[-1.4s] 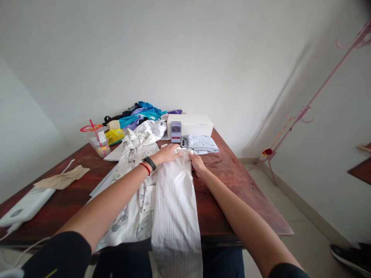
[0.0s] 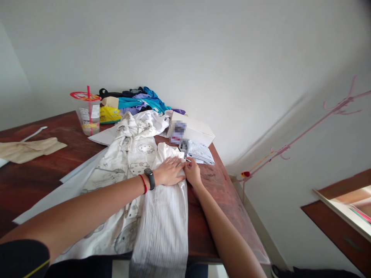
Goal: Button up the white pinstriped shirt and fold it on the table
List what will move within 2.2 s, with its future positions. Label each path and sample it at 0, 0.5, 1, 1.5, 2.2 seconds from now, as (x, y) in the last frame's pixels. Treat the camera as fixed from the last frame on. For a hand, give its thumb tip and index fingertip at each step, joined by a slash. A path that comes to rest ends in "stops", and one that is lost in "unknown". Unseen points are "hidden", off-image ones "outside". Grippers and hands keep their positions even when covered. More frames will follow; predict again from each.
left hand: (186, 177)/(187, 164) (171, 162)/(166, 147) (176, 172)/(177, 160) (177, 173)/(176, 159) (176, 175)/(178, 163)
right hand: (185, 164)/(186, 158) (183, 165)/(184, 161) (171, 173)/(173, 161) (173, 172)/(175, 161) (176, 170)/(176, 162)

